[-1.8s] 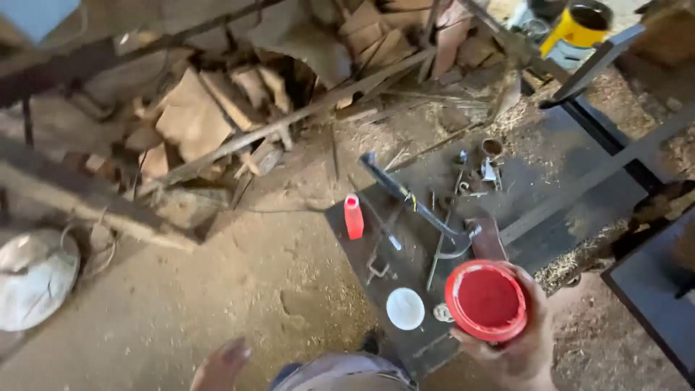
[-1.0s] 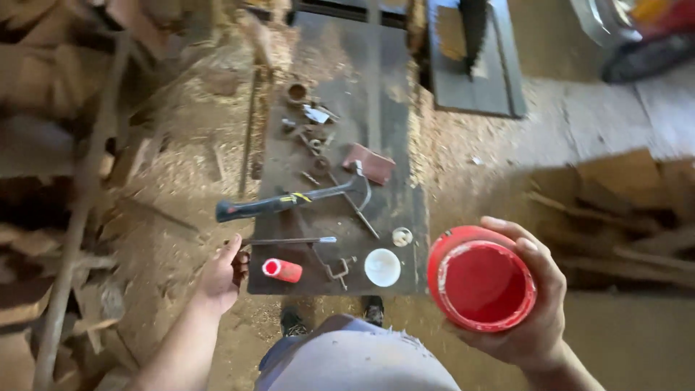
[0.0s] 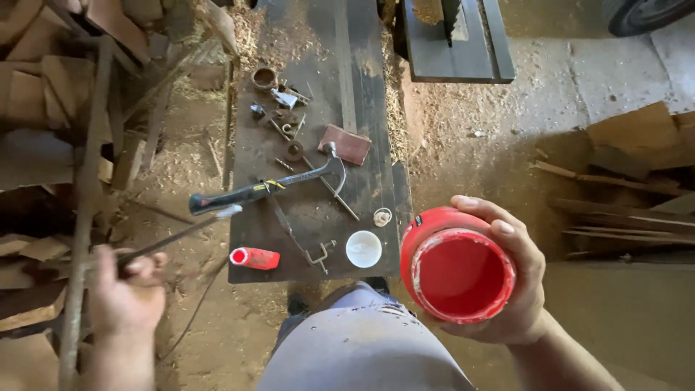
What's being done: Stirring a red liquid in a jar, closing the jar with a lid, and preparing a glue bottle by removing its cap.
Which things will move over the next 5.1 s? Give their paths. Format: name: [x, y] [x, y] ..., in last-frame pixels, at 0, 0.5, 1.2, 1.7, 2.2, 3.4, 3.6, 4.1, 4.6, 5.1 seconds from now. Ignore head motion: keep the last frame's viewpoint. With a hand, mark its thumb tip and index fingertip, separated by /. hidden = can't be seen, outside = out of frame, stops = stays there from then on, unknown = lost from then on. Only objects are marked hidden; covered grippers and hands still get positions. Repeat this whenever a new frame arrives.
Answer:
red plastic jar: [456, 266] [398, 253] [383, 279] [372, 284] [367, 286] [369, 296] [367, 298] [370, 290] [377, 274] [364, 269]
ribbed metal rod with a white tip: [177, 236] [228, 348] [355, 349] [354, 352] [339, 346] [340, 369] [353, 367] [333, 345] [343, 341] [323, 330]
left hand: [97, 247]/[121, 262] outside/[167, 369] [356, 381]/[370, 354] [348, 388]/[358, 356] [329, 379]/[328, 352] outside outside [341, 368]/[340, 367] [367, 356]/[356, 343] [328, 334]/[336, 329]
right hand: [428, 319]/[499, 231] [379, 288]/[418, 221] [377, 331]/[400, 247] [372, 337]/[389, 253] [364, 335]/[383, 258] [362, 336]/[384, 274] [365, 336]/[381, 275] [358, 330]/[376, 270] [363, 311]/[386, 254] [352, 307]/[368, 246]

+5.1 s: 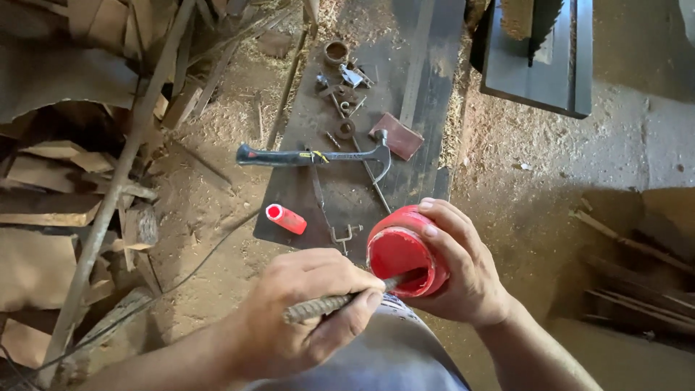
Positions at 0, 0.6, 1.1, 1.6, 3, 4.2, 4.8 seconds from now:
red plastic jar: [408, 251] [403, 249] [396, 257] [399, 265] [408, 278] [414, 276] [416, 270]
ribbed metal rod with a white tip: [356, 296] [355, 309] [341, 319] [344, 338] [332, 375] [356, 347] [365, 346]
left hand: [376, 295]/[382, 294] [366, 312]/[371, 301] [358, 329]/[365, 307] [364, 354]/[368, 329] [353, 382]/[352, 373] [375, 354]/[375, 342] [387, 356]/[381, 348]
right hand: [382, 286]/[424, 228] [381, 285]/[423, 220] [378, 302]/[417, 231] [382, 305]/[418, 236] [390, 325]/[436, 260] [394, 321]/[437, 255] [386, 307]/[433, 246]

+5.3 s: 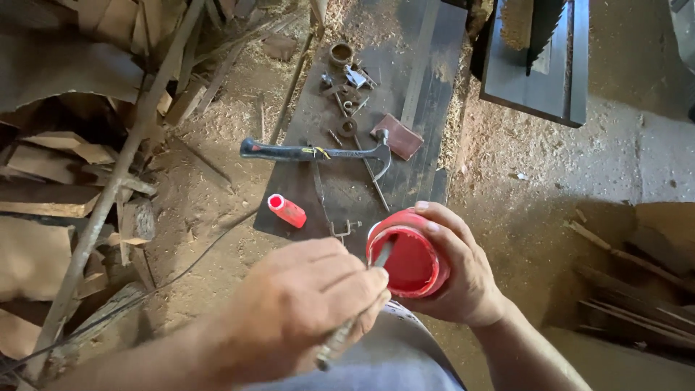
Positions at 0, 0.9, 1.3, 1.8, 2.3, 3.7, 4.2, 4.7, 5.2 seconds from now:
red plastic jar: [408, 253] [408, 240] [409, 236] [413, 231] [402, 229] [400, 227] [398, 226] [376, 211] [304, 208]
ribbed metal rod with a white tip: [361, 298] [367, 275] [365, 276] [352, 268] [350, 284] [333, 290] [309, 271] [240, 253] [138, 277]
left hand: [383, 300]/[385, 287] [383, 284]/[394, 265] [383, 282]/[366, 282] [377, 269]/[375, 259] [363, 286]/[365, 274] [357, 296]/[354, 284] [320, 278]/[326, 263] [230, 262]/[249, 251] [126, 292]/[136, 273]
right hand: [385, 293]/[428, 226] [384, 283]/[425, 210] [385, 272]/[421, 205] [384, 269]/[434, 205] [382, 267]/[424, 200] [386, 245]/[407, 206] [381, 256]/[401, 196] [360, 239]/[378, 180] [299, 241]/[299, 175]

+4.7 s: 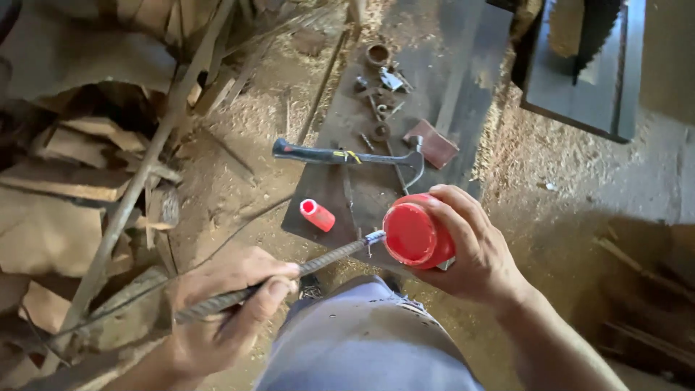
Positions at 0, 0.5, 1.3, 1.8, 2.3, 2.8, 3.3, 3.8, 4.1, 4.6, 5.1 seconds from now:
red plastic jar: [419, 231] [344, 222] [256, 226] [236, 251] [247, 249] [260, 252] [255, 264] [254, 263] [250, 266] [254, 261] [256, 259]
ribbed metal rod with a white tip: [288, 275] [182, 288] [27, 314] [153, 323] [160, 328] [92, 355] [114, 375] [137, 361] [117, 358] [134, 354] [142, 353]
left hand: [278, 284]/[295, 272] [170, 302]/[180, 283] [13, 326]/[21, 318] [138, 355]/[171, 316] [157, 319]/[153, 348] [113, 341]/[67, 382] [126, 389]/outside [138, 379]/[127, 390] [110, 379]/[139, 345] [122, 378]/[153, 364] [136, 387]/[148, 375]
right hand: [398, 258]/[426, 201] [335, 254]/[343, 190] [254, 268]/[255, 198] [244, 302]/[240, 212] [261, 310]/[256, 210] [276, 304]/[266, 224] [268, 300]/[251, 245] [271, 317]/[255, 239] [268, 311]/[254, 245] [267, 311]/[258, 235] [271, 310]/[257, 235]

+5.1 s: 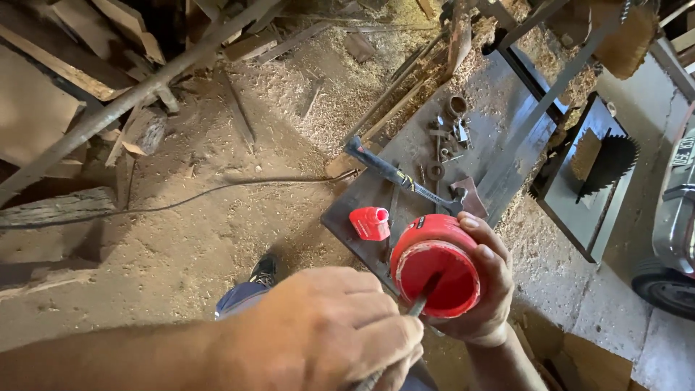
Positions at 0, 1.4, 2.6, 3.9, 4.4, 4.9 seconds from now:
red plastic jar: [435, 265] [439, 268] [433, 252] [438, 236] [451, 232] [431, 221]
ribbed metal rod with a white tip: [403, 329] [382, 333] [389, 304] [340, 258] [266, 219] [159, 202]
left hand: [419, 363]/[401, 351] [410, 350]/[404, 348] [405, 324]/[419, 298] [331, 267]/[345, 251] [248, 223]/[262, 218] [149, 198]/[156, 202]
right hand: [411, 313]/[483, 253] [410, 309]/[484, 254] [396, 277]/[461, 236] [403, 256]/[465, 213] [416, 253]/[486, 208] [409, 244]/[457, 198]

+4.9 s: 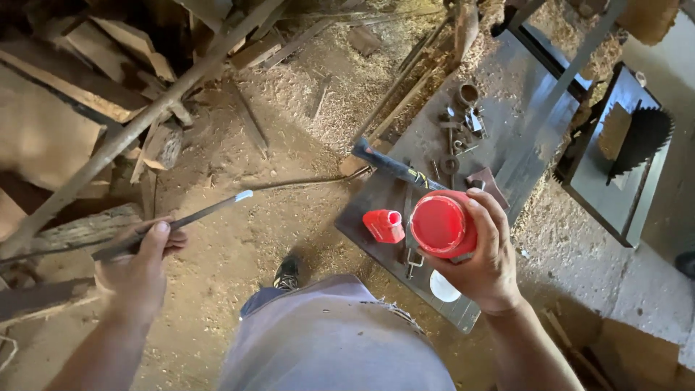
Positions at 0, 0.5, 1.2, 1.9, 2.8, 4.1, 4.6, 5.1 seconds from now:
red plastic jar: [444, 225] [429, 218] [422, 216] [417, 217] [409, 220] [406, 218] stops
ribbed metal rod with a white tip: [174, 225] [153, 262] [145, 279] [143, 287] [144, 293] [150, 299] stops
left hand: [164, 223]/[171, 225] [148, 261]/[159, 266] [141, 278]/[153, 288] [139, 286]/[150, 294] [141, 289]/[152, 296] [147, 294]/[158, 304] [150, 294]/[161, 307] [152, 295]/[163, 309]
right hand: [423, 249]/[470, 201] [410, 238]/[446, 198] [406, 233]/[432, 194] [403, 231]/[425, 196] [394, 236]/[412, 201] [390, 240]/[408, 198] stops

